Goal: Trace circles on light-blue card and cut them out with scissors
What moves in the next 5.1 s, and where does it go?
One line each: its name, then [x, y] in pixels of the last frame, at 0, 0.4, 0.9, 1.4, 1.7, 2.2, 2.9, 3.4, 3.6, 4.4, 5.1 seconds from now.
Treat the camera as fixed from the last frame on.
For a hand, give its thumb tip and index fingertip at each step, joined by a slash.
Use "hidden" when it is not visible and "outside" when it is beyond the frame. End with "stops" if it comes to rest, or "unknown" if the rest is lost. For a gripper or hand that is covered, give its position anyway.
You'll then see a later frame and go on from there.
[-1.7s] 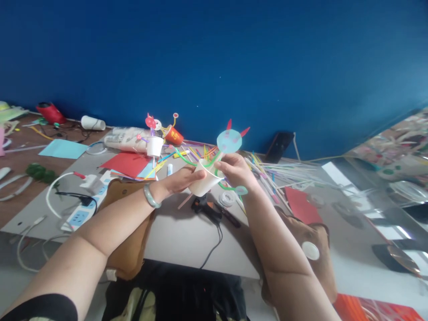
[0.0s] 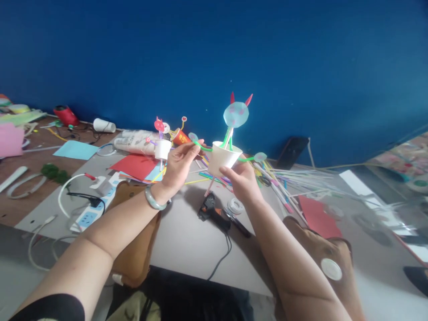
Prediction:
paper cup puppet with light-blue head: [224, 156] [220, 159] [222, 161] [220, 161] [222, 160] [220, 161] [221, 158] [204, 170] [204, 170] [200, 173] [210, 165]
left hand: [200, 146]/[203, 143] [201, 142]/[199, 148] [206, 145]/[203, 152] [205, 146]/[202, 152] [205, 145]/[203, 149] [204, 146]/[200, 153] [203, 148]/[190, 127] [208, 163]/[203, 159] [209, 161]/[202, 157] [202, 155]/[201, 155] [196, 152]/[200, 140]
right hand: [219, 166]/[221, 151] [214, 170]/[221, 149] [214, 173]/[221, 147] [213, 173]/[221, 147] [214, 173]/[224, 146] [213, 174]/[222, 149] [212, 171]/[223, 148] [199, 185]/[205, 162] [198, 185]/[203, 162] [194, 188]/[198, 163] [204, 175]/[212, 155]

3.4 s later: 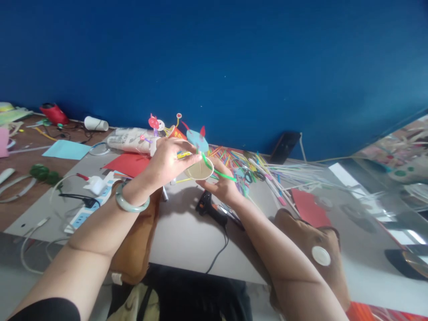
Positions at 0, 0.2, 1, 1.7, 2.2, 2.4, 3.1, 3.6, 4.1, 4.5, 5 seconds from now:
paper cup puppet with light-blue head: [200, 166] [199, 167] [196, 170] [206, 161] [201, 166] [201, 166] [204, 163] [226, 151] [215, 157] [212, 159] [211, 160]
left hand: [204, 159]/[198, 155] [205, 157]/[197, 153] [198, 151]/[197, 151] [191, 148]/[195, 136] [196, 159]/[196, 160] [194, 159]/[195, 161] [198, 156]/[198, 152] [208, 150]/[203, 139] [200, 140]/[200, 145] [201, 140]/[197, 150] [201, 140]/[196, 152]
right hand: [196, 181]/[200, 158] [195, 181]/[199, 158] [190, 185]/[194, 159] [200, 171]/[208, 151] [193, 180]/[203, 152] [193, 180]/[201, 154] [198, 174]/[207, 150] [226, 157]/[234, 138] [217, 165]/[216, 144] [213, 167]/[215, 146] [210, 167]/[214, 148]

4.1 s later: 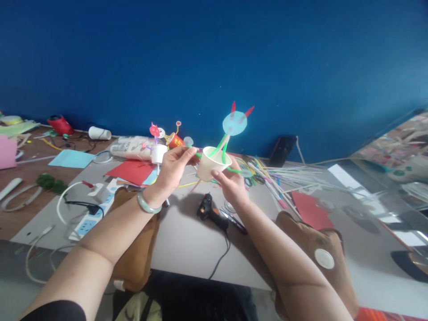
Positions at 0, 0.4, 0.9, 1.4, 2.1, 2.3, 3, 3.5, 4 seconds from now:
paper cup puppet with light-blue head: [213, 162] [211, 164] [210, 165] [213, 162] [211, 162] [212, 162] [204, 160] [203, 164] [204, 167]
left hand: [198, 146]/[199, 151] [199, 147]/[196, 156] [199, 147]/[195, 158] [201, 151]/[198, 155] [201, 152]/[198, 161] [202, 154]/[203, 151] [206, 161]/[204, 147] [206, 166]/[206, 154] [206, 170]/[206, 155]
right hand: [215, 169]/[214, 150] [212, 172]/[213, 151] [209, 172]/[212, 153] [213, 167]/[216, 152] [207, 171]/[214, 156] [209, 170]/[215, 153] [221, 160]/[219, 158] [221, 159]/[220, 173] [227, 160]/[221, 156]

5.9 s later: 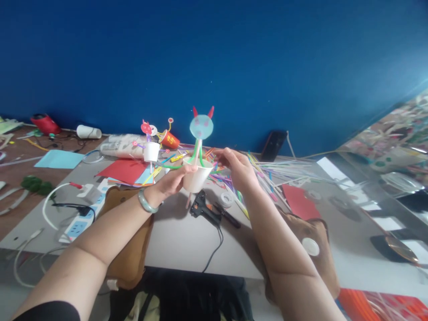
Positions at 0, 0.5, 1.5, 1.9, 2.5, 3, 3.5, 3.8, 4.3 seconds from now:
paper cup puppet with light-blue head: [197, 173] [191, 166] [194, 168] [194, 167] [216, 154] [212, 157] [209, 158] stops
left hand: [197, 164]/[203, 165] [191, 155]/[198, 148] [192, 158]/[201, 148] [194, 160]/[204, 154] [195, 154]/[195, 148] [192, 152]/[191, 152] [193, 151]/[190, 157] [193, 151]/[190, 155] [192, 149]/[192, 152]
right hand: [220, 149]/[211, 154] [202, 161]/[201, 169] [210, 155]/[211, 168] [207, 163]/[199, 163] [215, 155]/[221, 144] [210, 159]/[218, 145] [205, 164]/[216, 146] [204, 165]/[216, 143] [205, 165]/[216, 143]

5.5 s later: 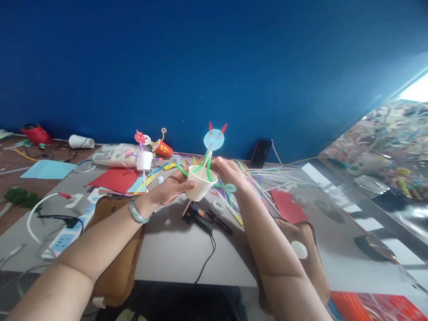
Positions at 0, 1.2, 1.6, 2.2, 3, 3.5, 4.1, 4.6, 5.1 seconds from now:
left hand: [197, 182]/[205, 177] [198, 177]/[199, 178] [192, 169]/[190, 170] [190, 167]/[184, 175] [189, 165]/[184, 171] [188, 166]/[186, 169] [189, 166]/[185, 171] [189, 168]/[188, 168] [201, 183]/[202, 173]
right hand: [213, 159]/[204, 168] [202, 170]/[204, 172] [203, 167]/[206, 171] [199, 170]/[200, 172] [201, 167]/[203, 168] [199, 168]/[202, 170] [199, 168]/[200, 170] [204, 163]/[206, 167] [203, 167]/[203, 167]

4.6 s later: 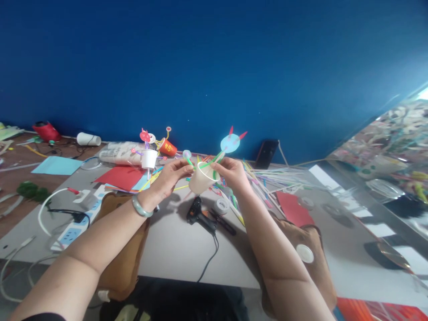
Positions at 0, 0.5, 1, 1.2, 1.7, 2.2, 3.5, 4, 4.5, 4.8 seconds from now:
paper cup puppet with light-blue head: [203, 177] [204, 179] [203, 182] [202, 177] [194, 164] [195, 165] [193, 164] [191, 163] [194, 165] [195, 166]
left hand: [194, 167]/[192, 167] [205, 182]/[207, 173] [203, 178]/[206, 178] [201, 175]/[206, 166] [191, 164]/[187, 148] [193, 167]/[190, 153] [189, 163]/[190, 152] [187, 161]/[185, 147] [191, 166]/[191, 153] [193, 167]/[194, 156]

